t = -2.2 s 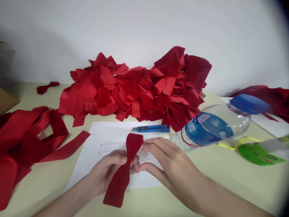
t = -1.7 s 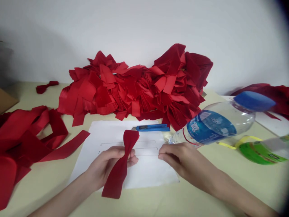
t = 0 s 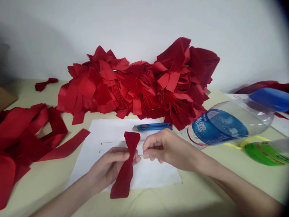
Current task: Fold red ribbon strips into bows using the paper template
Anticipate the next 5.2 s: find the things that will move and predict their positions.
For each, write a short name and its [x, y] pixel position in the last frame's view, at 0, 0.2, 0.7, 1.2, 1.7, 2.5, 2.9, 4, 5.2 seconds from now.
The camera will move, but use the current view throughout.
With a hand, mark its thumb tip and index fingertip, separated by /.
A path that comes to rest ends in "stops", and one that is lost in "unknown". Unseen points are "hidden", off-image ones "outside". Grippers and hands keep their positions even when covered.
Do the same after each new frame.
red ribbon bow: [131, 157] [131, 153] [131, 152] [134, 156] [133, 157] [130, 157] [129, 162] [130, 148] [129, 154]
left hand: [131, 154]/[137, 157] [131, 150]/[136, 152] [133, 150]/[131, 160] [134, 159]/[131, 161] [135, 159]/[130, 160] [129, 155]/[132, 160] [130, 160]/[131, 167] [129, 147]/[133, 146] [129, 152]/[133, 156]
right hand: [146, 152]/[147, 160] [141, 149]/[141, 156] [135, 150]/[136, 156] [138, 155]/[141, 158] [137, 157]/[141, 159] [133, 153]/[132, 153] [134, 162]/[130, 167] [130, 147]/[137, 154] [130, 153]/[132, 150]

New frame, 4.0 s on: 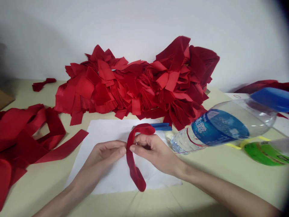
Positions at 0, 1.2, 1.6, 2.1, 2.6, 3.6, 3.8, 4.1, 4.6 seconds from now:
red ribbon bow: [129, 149] [127, 155] [128, 159] [130, 157] [128, 158] [128, 159] [127, 165] [125, 157] [128, 152]
left hand: [128, 149]/[131, 147] [128, 154]/[132, 158] [129, 157]/[127, 158] [131, 160]/[126, 163] [128, 156]/[131, 155] [129, 158]/[127, 159] [129, 168]/[128, 165] [132, 158]/[132, 158] [132, 156]/[129, 158]
right hand: [129, 149]/[136, 155] [129, 154]/[131, 152] [128, 161]/[130, 157] [128, 156]/[131, 157] [130, 154]/[132, 156] [128, 159]/[130, 155] [129, 164]/[128, 162] [129, 162]/[128, 160] [128, 154]/[132, 156]

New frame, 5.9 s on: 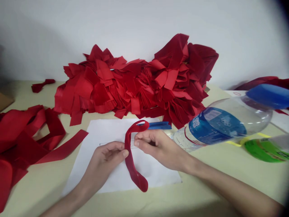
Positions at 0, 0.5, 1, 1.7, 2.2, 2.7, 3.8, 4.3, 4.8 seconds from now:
red ribbon bow: [128, 151] [126, 153] [128, 158] [127, 154] [128, 156] [129, 155] [125, 149] [120, 145] [121, 148]
blue utility knife: [153, 125] [153, 125] [153, 125] [153, 125] [153, 125] [153, 125] [153, 125] [149, 133] [145, 135]
left hand: [130, 151]/[130, 153] [127, 149]/[130, 154] [127, 155]/[130, 158] [129, 154]/[130, 147] [128, 153]/[128, 148] [129, 153]/[129, 153] [127, 147]/[125, 155] [122, 142]/[121, 150] [124, 144]/[120, 152]
right hand: [135, 141]/[145, 151] [131, 145]/[133, 152] [128, 155]/[127, 159] [131, 150]/[130, 152] [129, 152]/[132, 149] [129, 154]/[129, 153] [147, 132]/[139, 121] [149, 138]/[143, 137] [136, 147]/[133, 137]

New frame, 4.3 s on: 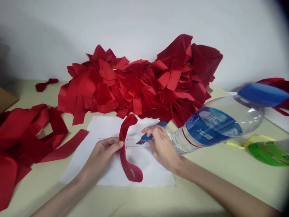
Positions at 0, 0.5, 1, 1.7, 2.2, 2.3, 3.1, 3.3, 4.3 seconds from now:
red ribbon bow: [122, 145] [123, 148] [123, 149] [136, 167] [128, 151] [129, 152] [132, 154] stops
left hand: [124, 142]/[123, 151] [126, 144]/[122, 153] [126, 146]/[123, 154] [139, 172]/[139, 176] [131, 147]/[131, 154] [131, 148]/[132, 155] [132, 152]/[132, 155] [132, 153]/[130, 157] [132, 152]/[132, 153]
right hand: [151, 138]/[145, 137] [137, 148]/[135, 137] [138, 146]/[136, 141] [139, 142]/[138, 137] [143, 141]/[138, 139] [139, 147]/[137, 146] [135, 150]/[138, 155] stops

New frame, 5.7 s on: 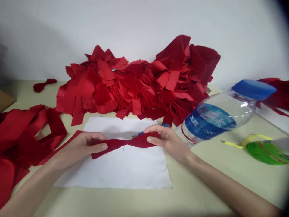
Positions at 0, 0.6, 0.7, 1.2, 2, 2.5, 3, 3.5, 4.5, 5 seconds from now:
left hand: [110, 145]/[110, 148] [111, 146]/[115, 142] [109, 145]/[114, 139] [107, 145]/[112, 141] [108, 144]/[112, 138] [106, 147]/[111, 135] [96, 122]/[111, 131] [105, 138]/[110, 133] unknown
right hand: [147, 138]/[145, 133] [153, 139]/[152, 133] [152, 140]/[151, 133] [154, 136]/[153, 131] [138, 151]/[133, 133] [160, 134]/[144, 123] [168, 127]/[156, 115] [159, 138]/[160, 140] unknown

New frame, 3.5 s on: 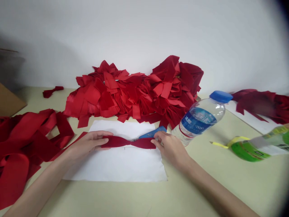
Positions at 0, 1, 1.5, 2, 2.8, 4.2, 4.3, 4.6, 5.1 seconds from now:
red ribbon strip: [67, 149] [67, 149] [69, 145] [74, 139] [139, 139] [141, 148] [142, 147] [138, 164] [139, 139]
clear water bottle with blue cap and label: [200, 122] [200, 122] [200, 122] [200, 122] [225, 117] [232, 118] stops

